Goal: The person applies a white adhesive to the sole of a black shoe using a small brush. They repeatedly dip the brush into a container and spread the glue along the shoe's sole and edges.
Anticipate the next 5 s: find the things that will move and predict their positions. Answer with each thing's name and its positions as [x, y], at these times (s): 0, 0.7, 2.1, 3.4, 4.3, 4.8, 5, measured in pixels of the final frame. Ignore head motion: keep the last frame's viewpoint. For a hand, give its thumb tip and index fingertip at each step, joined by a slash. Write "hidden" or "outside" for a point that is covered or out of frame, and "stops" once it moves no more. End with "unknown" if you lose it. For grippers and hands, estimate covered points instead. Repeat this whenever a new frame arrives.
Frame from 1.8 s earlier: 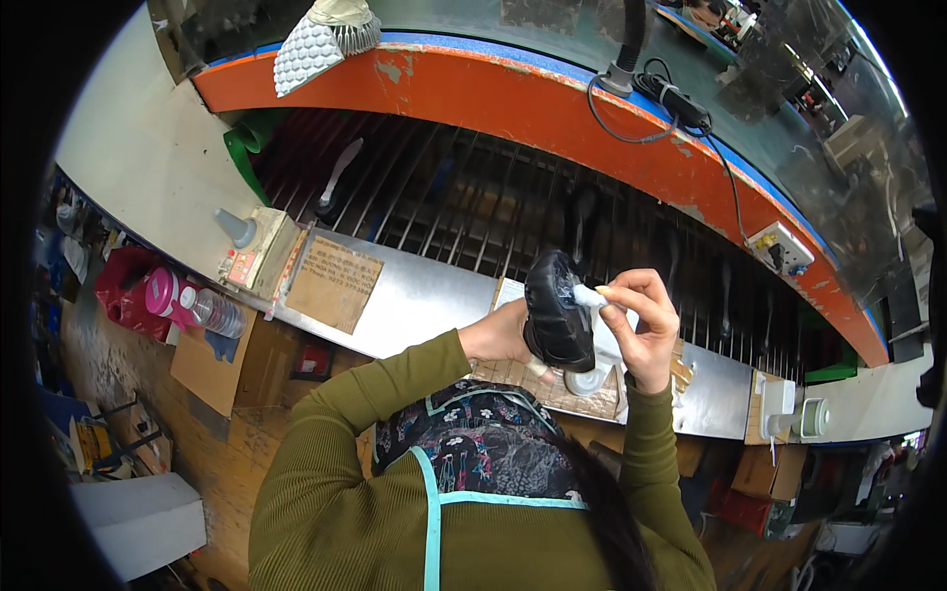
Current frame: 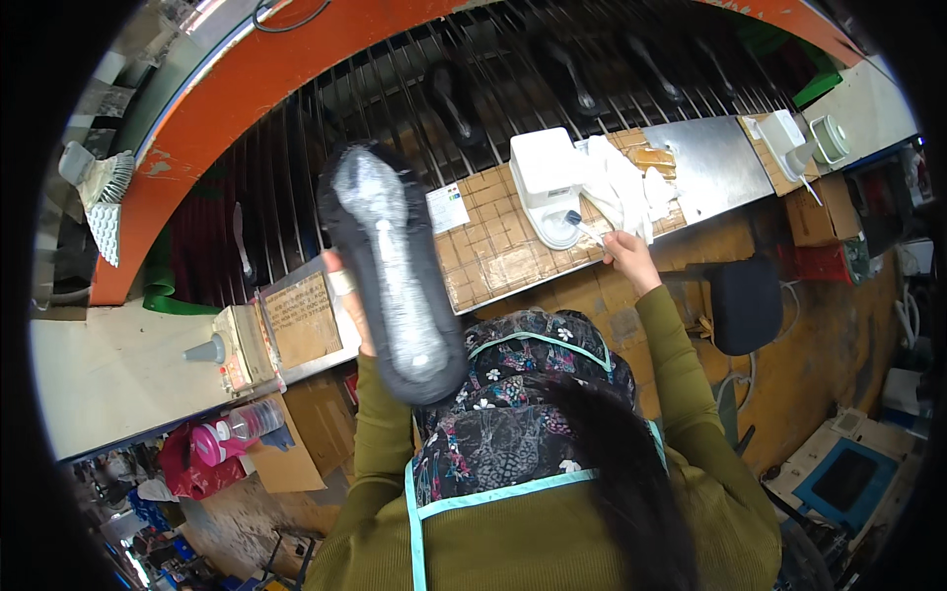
black shoe on teal last: [391, 269] [453, 190] [405, 184] [400, 222] [379, 229] [378, 219] [379, 216]
small white glue brush: [589, 230] [486, 136] [445, 105] [449, 189] [424, 182] [430, 177] [437, 194]
left hand: [319, 262]/[393, 220] [426, 211]/[435, 161] [357, 164]/[403, 146] [335, 208]/[396, 180] [323, 215]/[376, 198] [323, 210]/[363, 188] [321, 203]/[365, 181]
right hand: [606, 234]/[603, 243] [522, 157]/[511, 131] [472, 104]/[455, 89] [482, 190]/[465, 174] [456, 176]/[440, 165] stops

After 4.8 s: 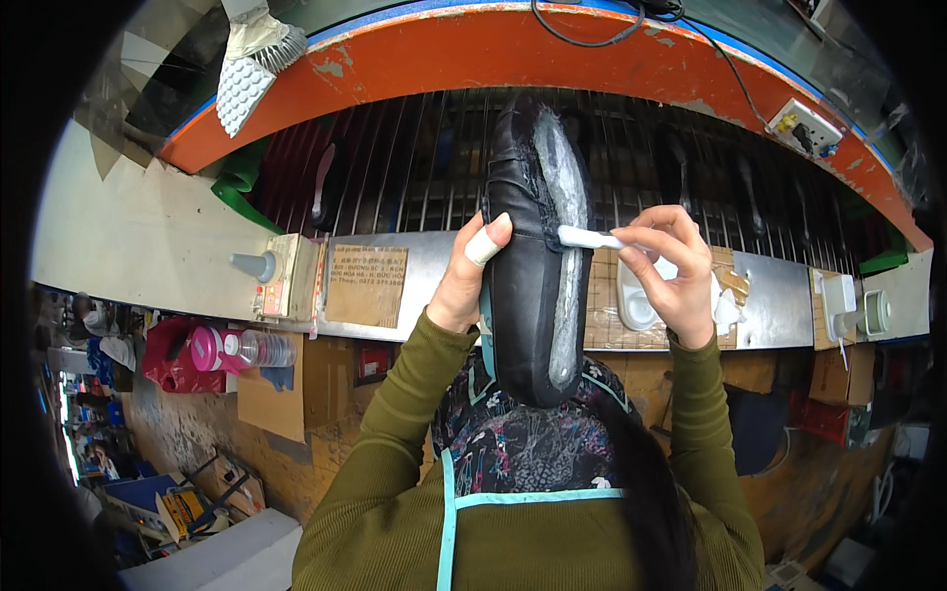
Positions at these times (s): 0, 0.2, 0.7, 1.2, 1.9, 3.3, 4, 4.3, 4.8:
black shoe on teal last: [537, 251] [546, 250] [555, 234] [543, 247] [528, 251] [531, 242] [521, 273] [512, 301] [537, 326]
small white glue brush: [596, 239] [599, 259] [602, 281] [599, 241] [592, 297] [604, 294] [583, 285] [567, 289] [535, 309]
left hand: [501, 218]/[528, 213] [503, 212]/[534, 209] [507, 223]/[523, 207] [514, 235]/[529, 215] [498, 216]/[513, 203] [514, 181]/[538, 194] [517, 207]/[557, 222] [527, 233]/[572, 253] [559, 342]/[584, 333]
right hand: [624, 250]/[622, 233] [623, 257]/[620, 238] [623, 303]/[621, 285] [620, 262]/[620, 242] [611, 310]/[607, 290] [624, 300]/[619, 285] [603, 286]/[593, 270] [584, 286]/[573, 273] [555, 297]/[537, 286]

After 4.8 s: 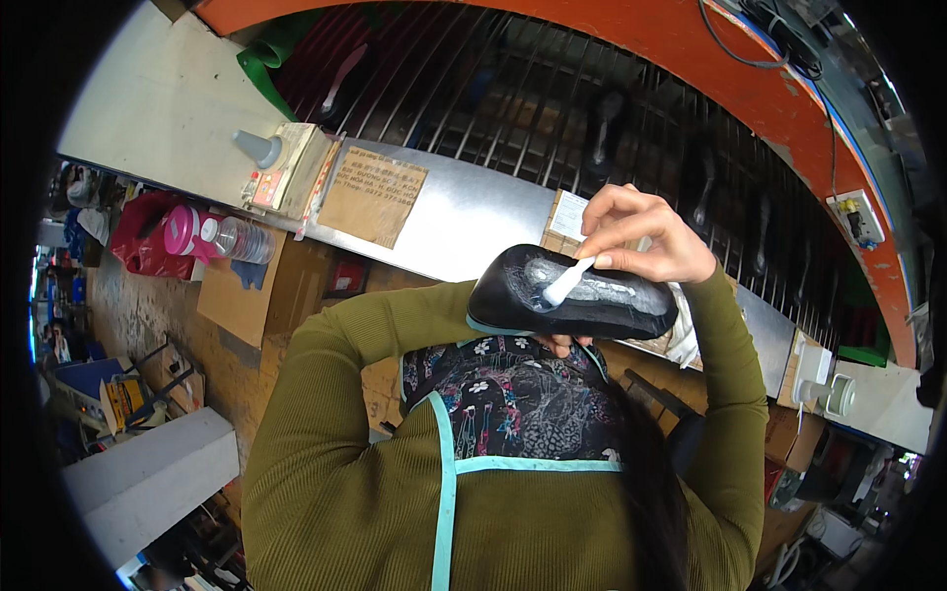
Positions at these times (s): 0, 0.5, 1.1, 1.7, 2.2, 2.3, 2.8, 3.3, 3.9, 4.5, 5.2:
black shoe on teal last: [574, 295] [572, 310] [521, 154] [506, 95] [462, 91] [458, 86] [486, 80] stops
black shoe on teal last: [604, 133] [604, 133] [604, 133] [604, 133] [606, 151] [606, 155] [608, 176] [568, 248] [578, 219] [700, 297] [701, 313]
small white glue brush: [573, 276] [555, 273] [571, 197] [547, 151] [597, 171] [606, 176] [653, 199] [659, 326] [651, 329] [725, 317] [768, 222]
left hand: [575, 316]/[597, 313] [585, 287]/[596, 332] [496, 146]/[553, 175] [481, 139]/[518, 155] [433, 103]/[456, 104] [428, 106]/[449, 108] [452, 117]/[452, 129] [522, 291]/[554, 257] [554, 260]/[525, 127] [662, 264]/[669, 254] [653, 289]/[673, 274]
right hand: [597, 272]/[583, 254] [582, 264]/[562, 249] [603, 219]/[593, 195] [563, 165]/[562, 152] [566, 161]/[584, 151] [570, 161]/[588, 149] [607, 218]/[634, 218] [662, 339]/[659, 341] [652, 327]/[652, 330] [724, 340]/[739, 328] [770, 255]/[784, 242]

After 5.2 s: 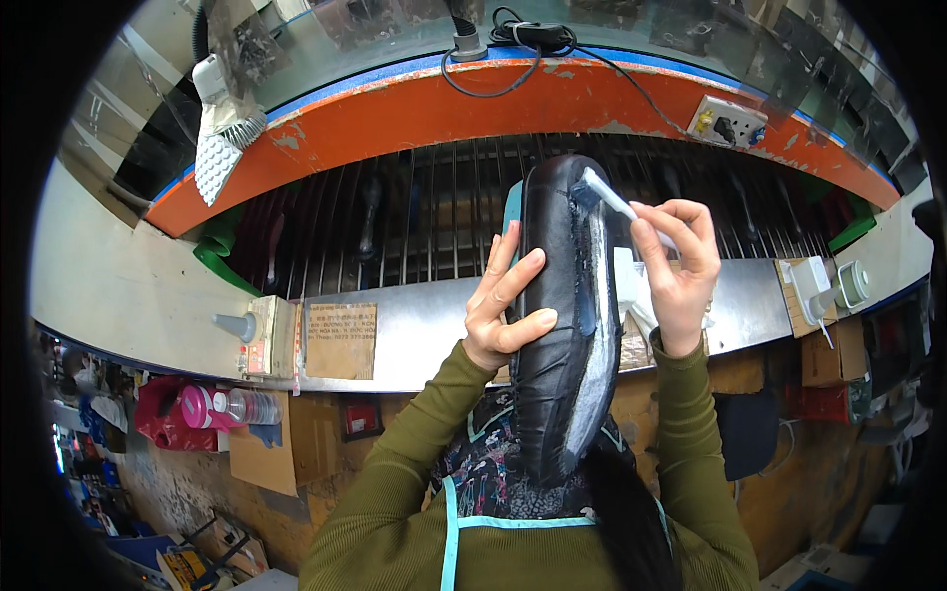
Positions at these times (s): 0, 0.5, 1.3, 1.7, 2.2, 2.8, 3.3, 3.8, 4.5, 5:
black shoe on teal last: [567, 318] [563, 317] [570, 302] [570, 299] [571, 293] [571, 287] [558, 280] [546, 276] [502, 282] [482, 287]
small white glue brush: [614, 199] [618, 236] [626, 283] [630, 310] [633, 343] [631, 300] [617, 312] [609, 336] [575, 323] [550, 304]
left hand: [551, 318]/[547, 299] [552, 315]/[551, 305] [563, 297]/[565, 289] [565, 291]/[567, 286] [574, 288]/[575, 283] [576, 288]/[580, 285] [560, 277]/[564, 271] [551, 271]/[549, 260] [505, 273]/[501, 254] [485, 277]/[478, 259]
right hand: [635, 224]/[638, 205] [634, 248]/[636, 229] [641, 294]/[641, 277] [644, 315]/[645, 298] [642, 361]/[643, 345] [649, 320]/[653, 303] [634, 327]/[635, 312] [628, 338]/[629, 322] [590, 337]/[590, 323] [569, 316]/[568, 302]

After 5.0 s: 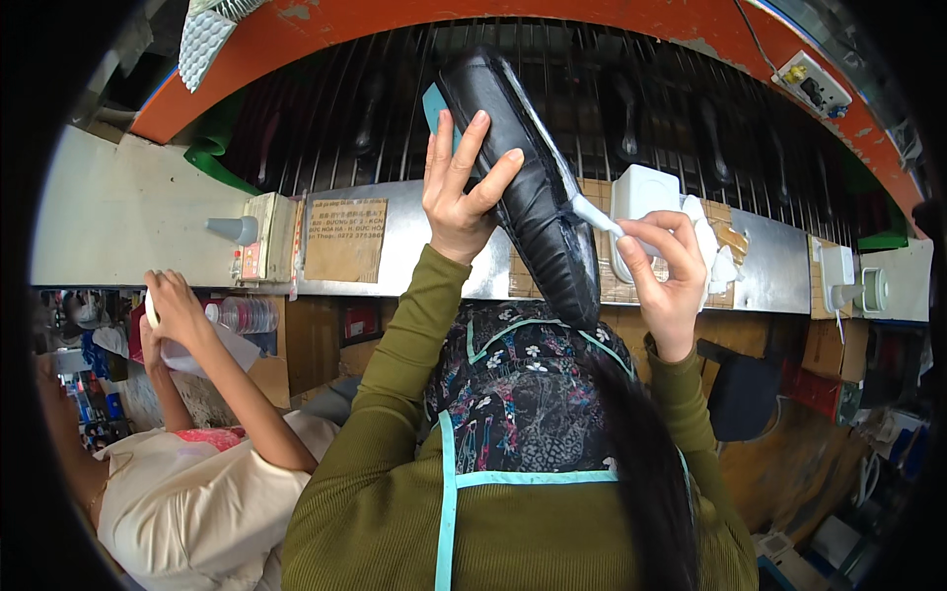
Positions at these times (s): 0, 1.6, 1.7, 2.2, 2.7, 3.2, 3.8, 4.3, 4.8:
black shoe on teal last: [521, 188] [543, 198] [542, 194] [545, 197] [543, 195] [542, 205] [546, 217] [545, 234] [544, 247]
small white glue brush: [602, 220] [622, 249] [623, 253] [625, 245] [623, 239] [613, 233] [575, 204] [554, 202] [600, 237]
left hand: [525, 177]/[523, 153] [531, 184]/[529, 137] [530, 184]/[527, 136] [530, 190]/[524, 135] [528, 191]/[522, 134] [534, 209]/[521, 147] [557, 276]/[555, 207] [563, 323]/[577, 238] [555, 333]/[576, 263]
right hand: [622, 238]/[624, 222] [645, 265]/[644, 248] [642, 269]/[641, 253] [646, 263]/[646, 247] [640, 254]/[640, 238] [626, 247]/[625, 230] [588, 212]/[586, 194] [567, 207]/[562, 189] [613, 234]/[606, 222]

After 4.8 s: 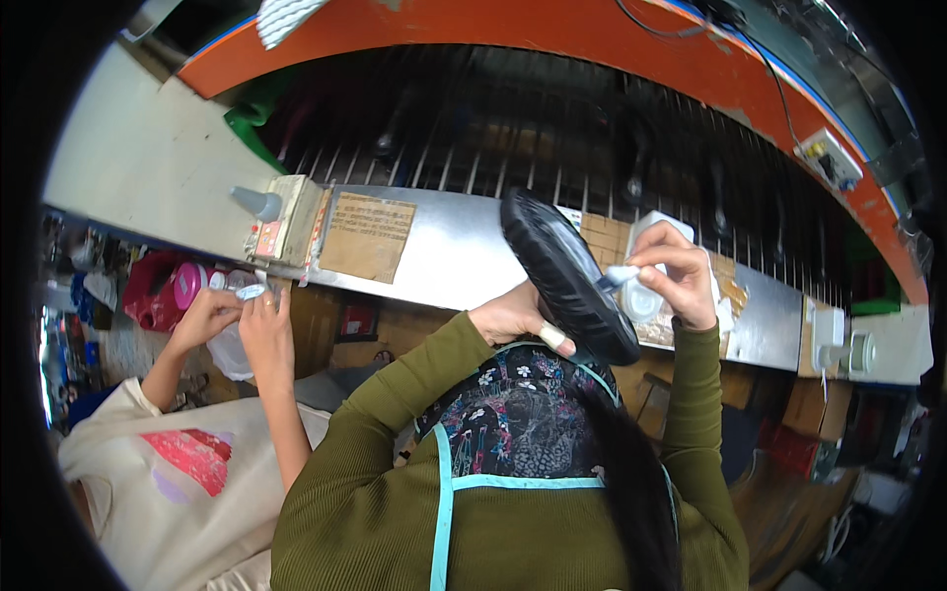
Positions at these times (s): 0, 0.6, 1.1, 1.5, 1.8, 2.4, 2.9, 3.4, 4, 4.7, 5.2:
black shoe on teal last: [570, 276] [516, 265] [509, 254] [563, 235] [554, 224] [546, 215] [547, 215] [541, 215] [537, 214] [526, 219] [533, 225]
small white glue brush: [623, 273] [656, 308] [649, 310] [632, 239] [596, 209] [605, 129] [597, 159] [586, 188] [581, 206] [572, 220] [576, 210]
left hand: [570, 356]/[595, 295] [412, 248]/[510, 193] [434, 211]/[526, 214] [533, 240]/[554, 194] [546, 258]/[542, 189] [536, 273]/[524, 185] [538, 260]/[531, 178] [522, 216]/[531, 177] [512, 190]/[533, 177] [494, 184]/[522, 180] [511, 201]/[526, 187]
right hand: [635, 272]/[630, 261] [663, 319]/[665, 316] [656, 314]/[650, 317] [645, 261]/[651, 243] [612, 234]/[616, 214] [620, 153]/[625, 136] [613, 177]/[617, 156] [604, 200]/[605, 181] [604, 212]/[604, 194] [593, 242]/[592, 224] [597, 228]/[597, 210]

